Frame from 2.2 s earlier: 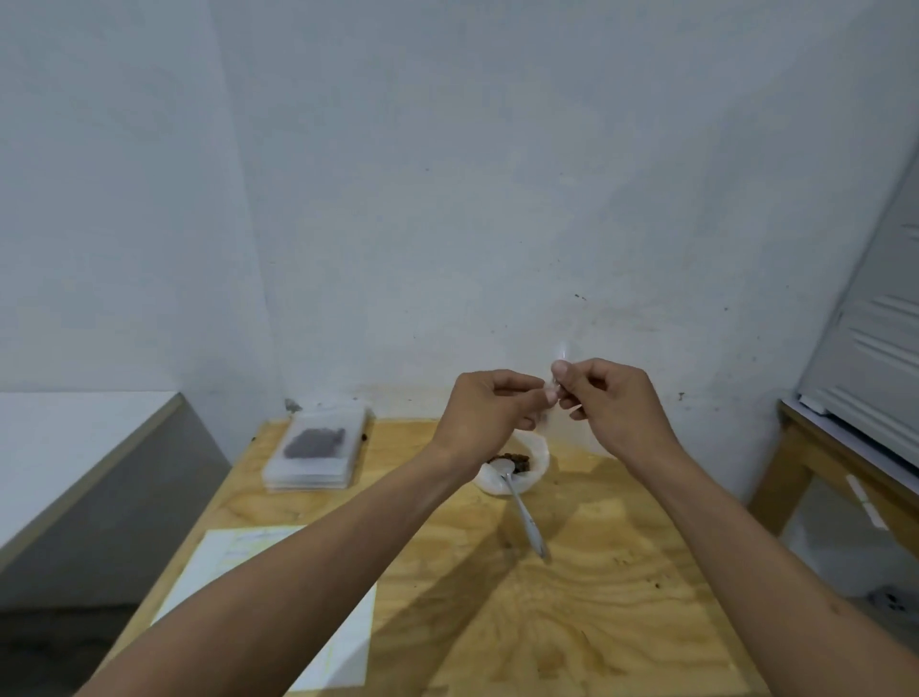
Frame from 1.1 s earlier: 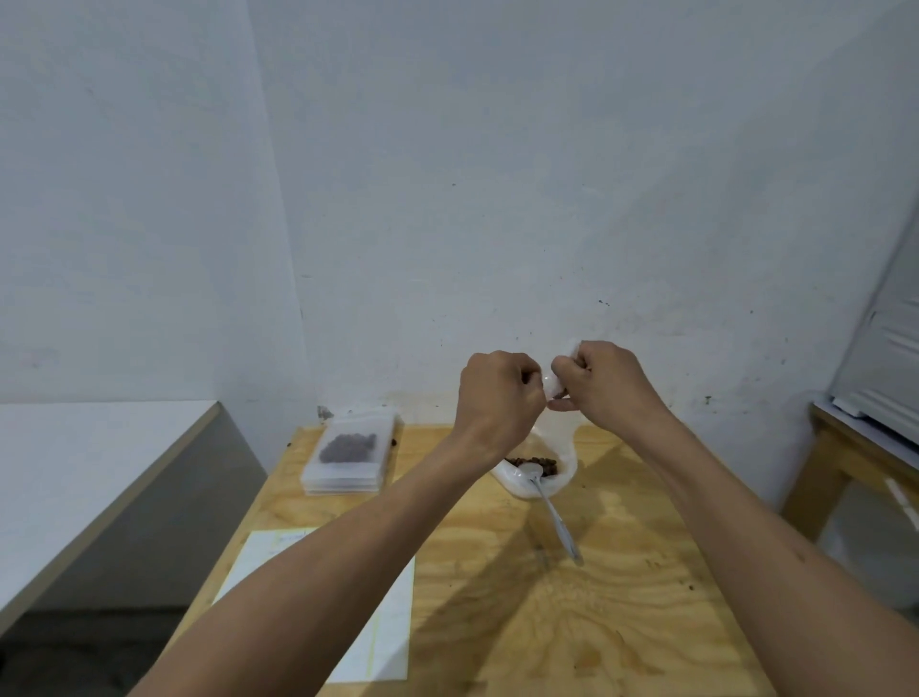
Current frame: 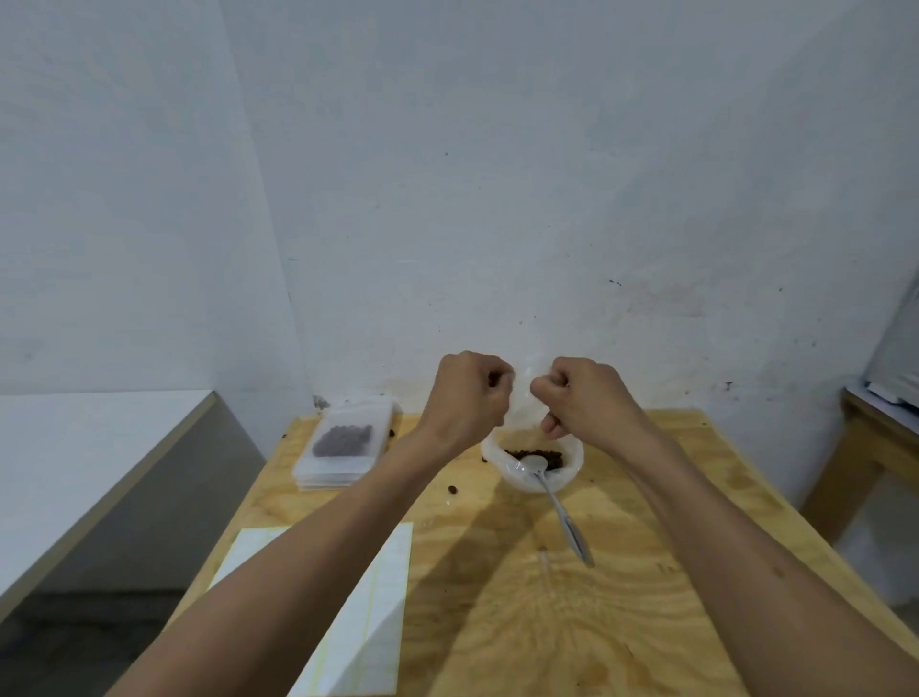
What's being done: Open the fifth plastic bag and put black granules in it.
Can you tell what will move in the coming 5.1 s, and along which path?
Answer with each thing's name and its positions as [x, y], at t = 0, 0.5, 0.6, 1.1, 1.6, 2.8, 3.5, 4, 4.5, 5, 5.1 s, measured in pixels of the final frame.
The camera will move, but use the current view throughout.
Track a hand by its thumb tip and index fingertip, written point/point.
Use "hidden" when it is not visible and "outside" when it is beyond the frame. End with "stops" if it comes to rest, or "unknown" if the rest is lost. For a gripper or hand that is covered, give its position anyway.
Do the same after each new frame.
translucent zip pouch: [526, 407] [532, 396] [530, 396] [530, 396] [523, 409] [478, 420] [487, 463] [494, 462] [466, 471] [465, 478] [467, 479]
metal spoon: [557, 507] [557, 507] [557, 507] [557, 507] [557, 507] [557, 507] [597, 453] [603, 469] [599, 445] [594, 411] [580, 410]
bowl-shaped rolled-down plastic bag: [534, 457] [534, 457] [534, 457] [534, 457] [534, 457] [534, 457] [534, 457] [558, 463] [533, 452] stops
left hand: [493, 377]/[497, 396] [515, 360]/[522, 357] [541, 371]/[531, 327] [531, 433]/[526, 350] [535, 458]/[524, 358] [523, 432]/[492, 395] [544, 429]/[514, 439] [561, 438]/[530, 446] [521, 454]/[489, 456] [519, 472]/[484, 420] [521, 467]/[483, 417]
right hand: [541, 386]/[555, 402] [569, 382]/[549, 369] [565, 385]/[550, 379] [566, 390]/[574, 376] [524, 422]/[518, 401] [584, 503]/[543, 464] [616, 441]/[629, 464] [641, 458]/[626, 486] [633, 442]/[618, 457] [626, 400]/[616, 419] [608, 390]/[598, 415]

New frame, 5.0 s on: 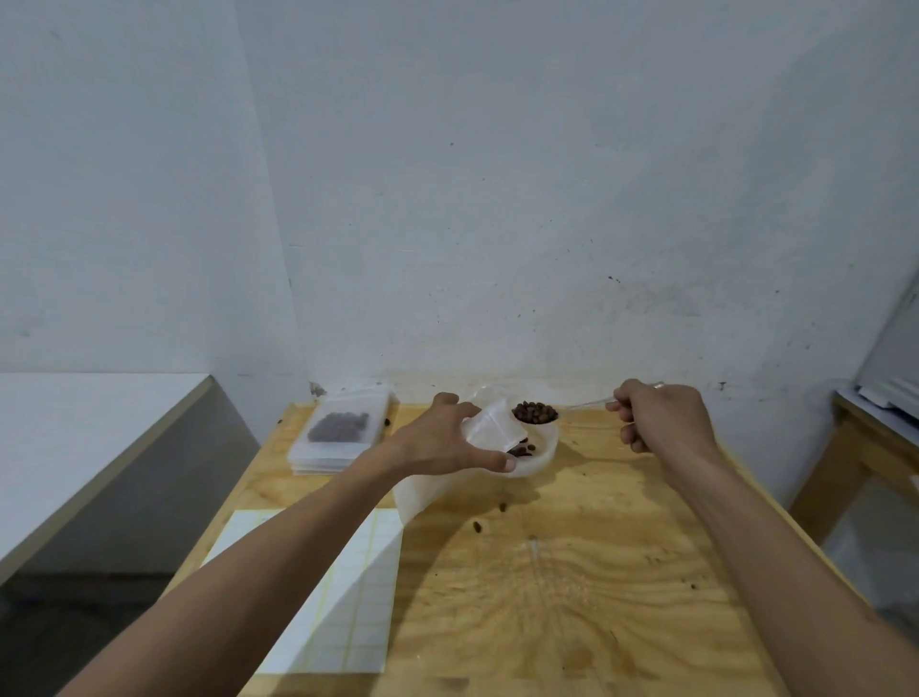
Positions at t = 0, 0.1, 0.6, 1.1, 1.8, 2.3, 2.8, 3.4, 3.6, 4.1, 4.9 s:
translucent zip pouch: [459, 467] [461, 468] [461, 461] [479, 438] [451, 467] [451, 464] [489, 448] [436, 463] [441, 465] [449, 463] [464, 453]
metal spoon: [589, 404] [575, 402] [572, 434] [583, 455] [566, 401] [570, 430] [583, 462] [581, 409] [555, 398] [565, 441] [575, 428]
left hand: [512, 462]/[479, 411] [515, 457]/[479, 408] [519, 432]/[502, 431] [541, 412]/[511, 418] [514, 457]/[491, 435] [507, 435]/[483, 436] [554, 423]/[510, 422] [493, 452]/[477, 446] [496, 453]/[484, 445] [492, 454]/[494, 453] [523, 420]/[488, 430]
right hand: [621, 394]/[611, 412] [603, 383]/[593, 407] [598, 405]/[606, 438] [615, 446]/[596, 471] [597, 387]/[587, 411] [596, 402]/[601, 433] [615, 451]/[596, 472] [614, 398]/[598, 422] [585, 380]/[572, 407] [596, 416]/[603, 451] [612, 407]/[615, 449]

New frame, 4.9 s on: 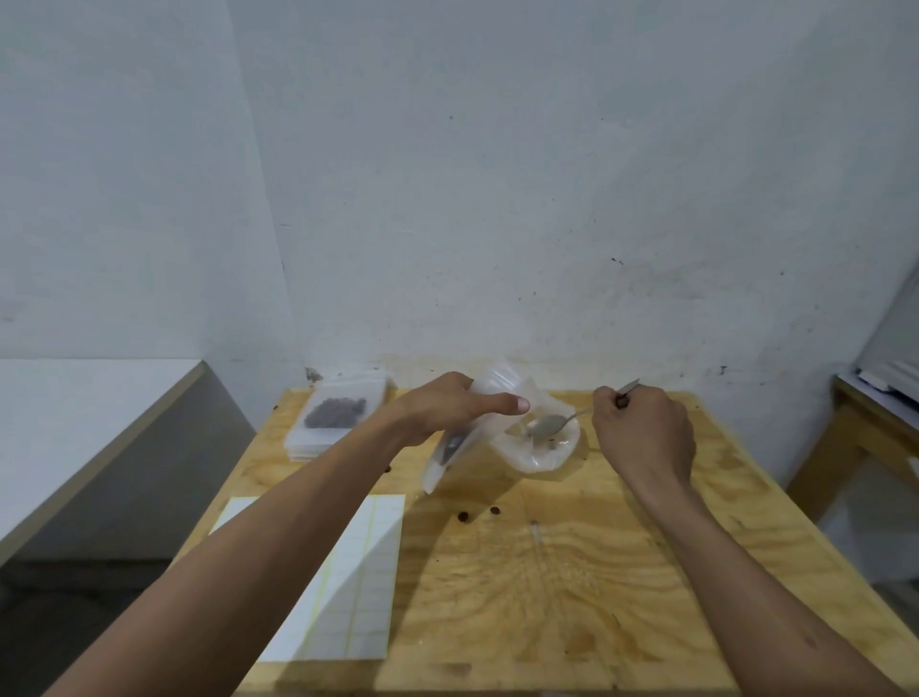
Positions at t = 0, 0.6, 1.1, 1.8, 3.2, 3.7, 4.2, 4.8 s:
translucent zip pouch: [465, 438] [493, 449] [439, 444] [443, 450] [439, 455] [443, 459] [456, 467] [455, 466]
metal spoon: [579, 412] [586, 442] [588, 427] [586, 382] [581, 429] [588, 430] [577, 387] [578, 437]
left hand: [525, 405]/[489, 415] [561, 429]/[531, 415] [511, 418]/[473, 408] [506, 425]/[474, 414] [503, 429]/[471, 414] [503, 430]/[465, 434] [520, 452]/[497, 413] [522, 442]/[480, 444]
right hand: [616, 391]/[619, 434] [621, 428]/[606, 452] [624, 430]/[608, 441] [619, 358]/[626, 404] [619, 414]/[600, 441] [636, 414]/[615, 447] [611, 367]/[598, 404] [612, 413]/[612, 448]

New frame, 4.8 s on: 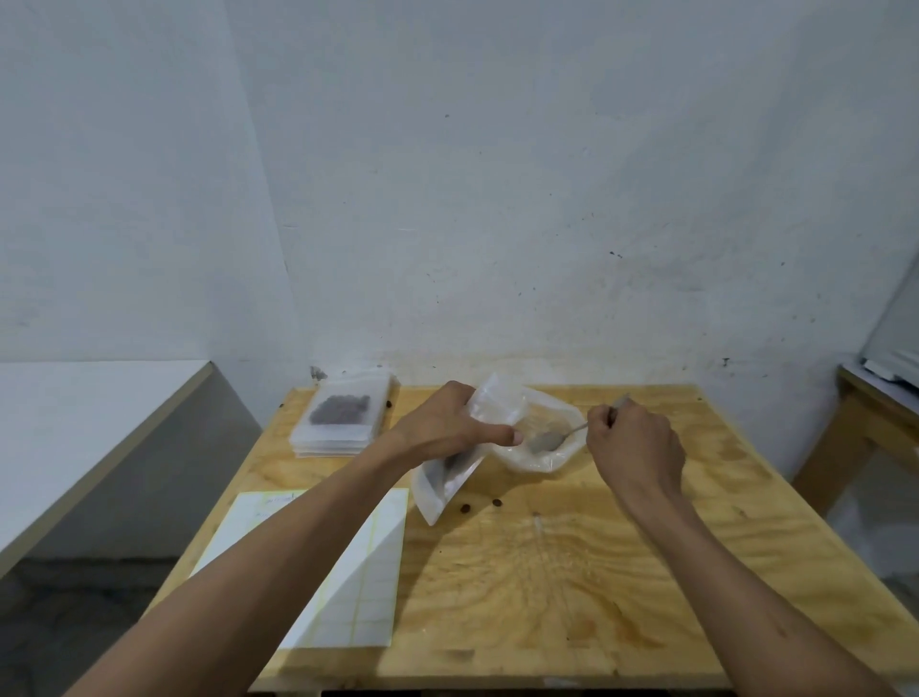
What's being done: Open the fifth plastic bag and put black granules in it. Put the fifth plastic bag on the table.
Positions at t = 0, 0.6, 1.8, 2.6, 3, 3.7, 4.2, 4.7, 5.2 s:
translucent zip pouch: [457, 458] [452, 417] [514, 415] [486, 433] [468, 435] [463, 413] [435, 405] [297, 402] [221, 431]
metal spoon: [577, 428] [629, 379] hidden [607, 457] stops
left hand: [522, 434]/[481, 437] [504, 371]/[479, 389] [572, 364]/[538, 369] [487, 352]/[490, 359] [470, 351]/[474, 367] [463, 330]/[469, 340] [427, 323]/[428, 339] [251, 331]/[256, 333] [156, 369]/[164, 371]
right hand: [612, 405]/[612, 440] [652, 372]/[645, 387] [575, 438]/[569, 419] [519, 353]/[530, 339] [490, 360]/[496, 368] [500, 353]/[504, 368] [482, 334]/[507, 370] [351, 419]/[352, 420] [320, 498]/[317, 523]

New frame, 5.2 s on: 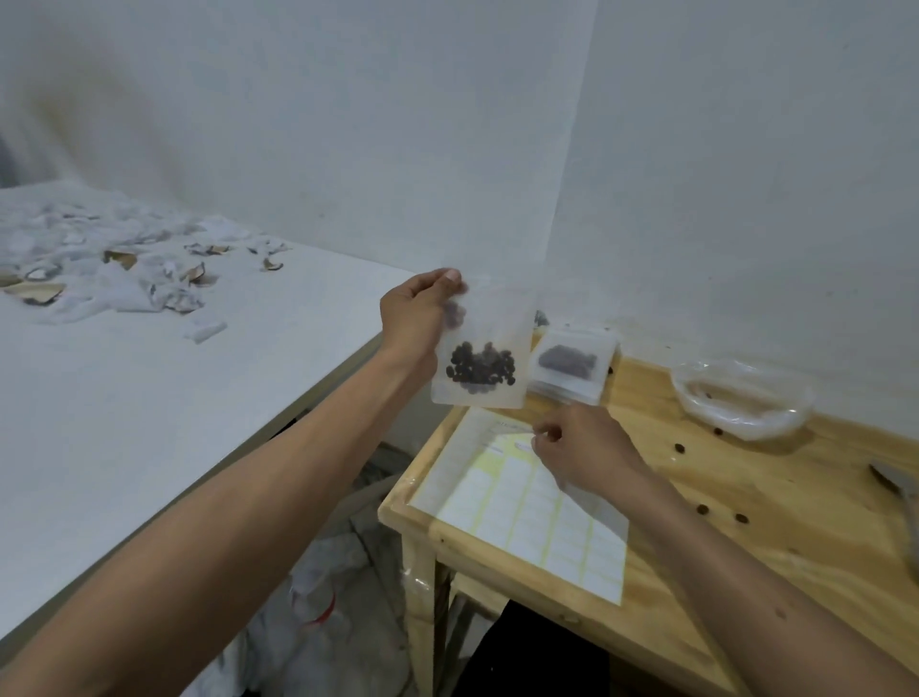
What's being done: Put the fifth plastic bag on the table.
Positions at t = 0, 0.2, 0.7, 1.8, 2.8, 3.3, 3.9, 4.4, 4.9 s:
translucent zip pouch: [485, 348] [488, 355] [494, 360] [700, 404] [770, 419] [788, 430] [914, 437] outside outside
small white label sticker: hidden hidden hidden [731, 355] [778, 365] [799, 382] outside outside outside
left hand: [455, 277]/[455, 280] [458, 285]/[459, 290] [468, 292]/[470, 295] [705, 316]/[691, 323] [785, 371]/[773, 343] [794, 386]/[783, 365] [910, 465]/[890, 450] outside outside
right hand: [549, 438]/[542, 459] [558, 447]/[566, 467] [552, 446]/[562, 455] [757, 353]/[755, 353] [811, 357]/[806, 376] [827, 372]/[824, 383] outside outside outside

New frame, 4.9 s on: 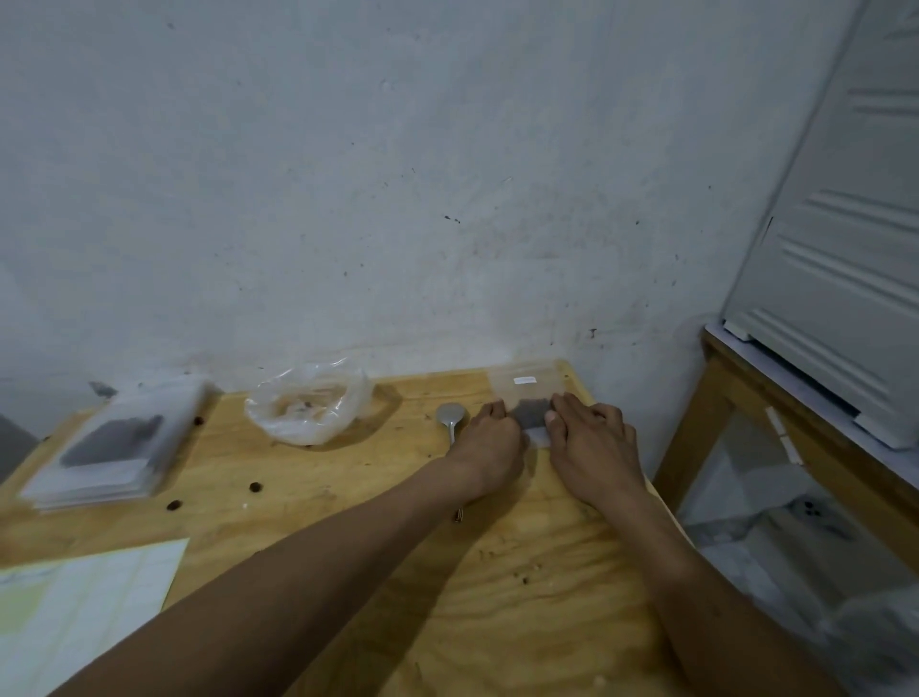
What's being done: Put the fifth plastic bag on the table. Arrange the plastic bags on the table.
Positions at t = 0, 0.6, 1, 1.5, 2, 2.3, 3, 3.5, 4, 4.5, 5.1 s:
translucent zip pouch: [118, 437] [118, 437] [147, 427] [131, 418] outside outside outside [73, 473] [117, 455] [163, 441] [271, 425]
small white label sticker: hidden hidden hidden hidden hidden hidden outside outside [52, 405] [99, 389] [236, 373]
left hand: [514, 439]/[514, 431] [399, 392]/[381, 358] [81, 429]/[46, 423] [75, 468]/[52, 450] outside outside outside outside [20, 405]/[58, 433] [76, 390]/[99, 409] [224, 370]/[212, 393]
right hand: [555, 413]/[554, 397] [470, 365]/[480, 352] [161, 417]/[170, 420] [146, 433]/[124, 453] [43, 518]/[64, 501] [82, 569]/[75, 602] [39, 555]/[36, 590] [19, 420]/[15, 414] [61, 398]/[57, 391] [92, 381]/[166, 364] [246, 362]/[255, 375]

